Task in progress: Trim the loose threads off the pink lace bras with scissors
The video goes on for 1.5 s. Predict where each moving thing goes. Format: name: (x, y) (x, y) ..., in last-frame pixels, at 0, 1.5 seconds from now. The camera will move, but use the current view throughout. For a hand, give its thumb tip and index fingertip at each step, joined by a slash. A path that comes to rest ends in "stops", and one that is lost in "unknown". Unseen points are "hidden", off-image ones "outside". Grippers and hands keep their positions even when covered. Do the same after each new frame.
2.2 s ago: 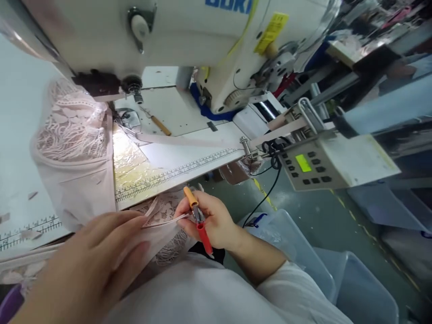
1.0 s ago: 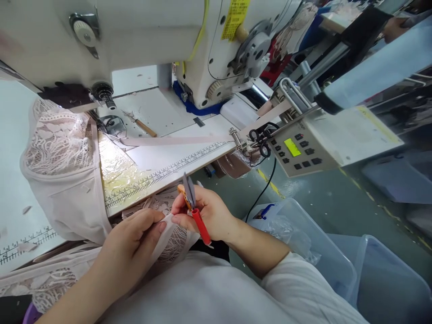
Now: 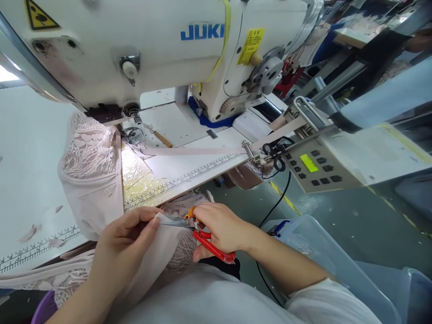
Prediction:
pink lace bra: (167, 250) (163, 264)
left hand: (159, 220)/(161, 221) (159, 229)/(167, 231)
right hand: (192, 244)/(201, 228) (166, 237)/(175, 220)

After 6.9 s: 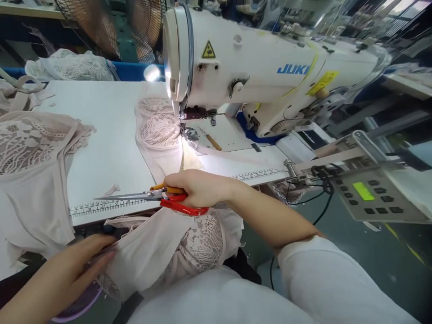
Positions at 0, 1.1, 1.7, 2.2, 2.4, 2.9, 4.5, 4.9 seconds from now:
red and orange scissors: (158, 195) (134, 197) (167, 184) (173, 236) (168, 233) (168, 235) (250, 190) (190, 247)
pink lace bra: hidden (187, 240) (176, 250) (145, 259) (141, 259) (141, 260) (187, 252) (181, 271)
right hand: (176, 205)/(182, 195) (157, 205)/(165, 197) (168, 224)/(179, 200) (186, 261)/(195, 244) (184, 259)/(192, 243) (179, 264)/(191, 246) (239, 198)/(241, 194) (196, 247)/(201, 238)

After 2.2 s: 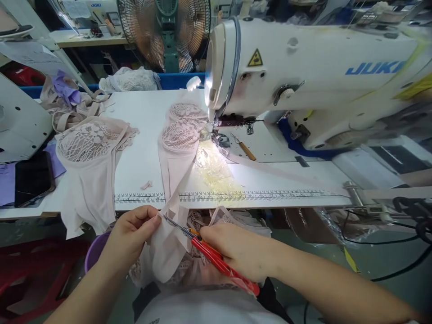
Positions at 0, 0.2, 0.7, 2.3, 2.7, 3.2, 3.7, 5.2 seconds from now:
red and orange scissors: (196, 239) (191, 235) (191, 237) (291, 210) (212, 256) (218, 244) (225, 254) (233, 194)
pink lace bra: (169, 254) (166, 253) (166, 254) (209, 260) (200, 277) (191, 263) (193, 261) (211, 266)
left hand: (161, 216)/(157, 226) (159, 214)/(155, 226) (161, 216)/(155, 228) (185, 252)/(188, 255) (185, 252)/(197, 249) unknown
right hand: (206, 268)/(217, 254) (204, 266)/(215, 252) (199, 269)/(213, 255) (274, 217)/(277, 213) (218, 257)/(225, 250) (225, 254)/(228, 250) (235, 260)/(236, 258) (207, 218)/(221, 207)

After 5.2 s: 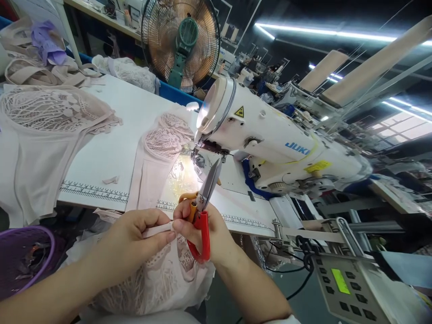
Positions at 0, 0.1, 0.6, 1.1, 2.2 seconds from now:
red and orange scissors: (200, 207) (199, 208) (192, 243) (190, 243) (187, 242)
pink lace bra: (162, 274) (161, 272) (151, 270) (152, 271) (148, 285)
left hand: (178, 230)/(166, 243) (175, 228)/(162, 242) (171, 227)/(159, 235) (169, 224)/(157, 232) (146, 243)/(132, 254)
right hand: (173, 224)/(186, 218) (178, 233)/(183, 221) (177, 285)/(198, 252) (175, 264)/(199, 253) (179, 263)/(203, 243)

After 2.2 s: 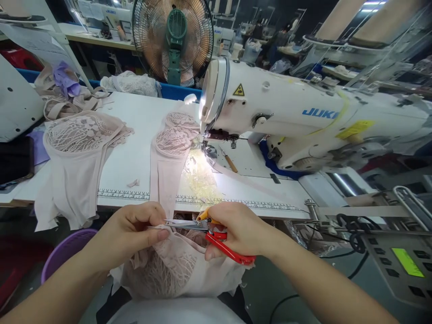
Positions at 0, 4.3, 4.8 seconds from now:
red and orange scissors: (208, 229) (212, 275) outside
pink lace bra: (174, 265) (137, 275) (107, 292)
right hand: (203, 249)/(223, 229) (216, 273)/(214, 270) outside

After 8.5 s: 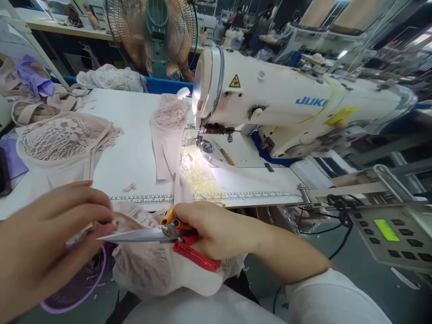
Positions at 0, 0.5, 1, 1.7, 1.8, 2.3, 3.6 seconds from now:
red and orange scissors: (170, 234) (205, 226) (176, 198) (158, 187) (157, 187) (158, 193) (185, 233)
pink lace bra: (159, 259) (164, 272) (172, 246) (179, 241) (178, 241) (181, 241) (162, 252)
right hand: (181, 250)/(184, 235) (214, 228)/(218, 224) (188, 206)/(197, 198) (173, 201)/(184, 193) (172, 203)/(183, 194) (175, 204)/(185, 196) (184, 251)/(198, 249)

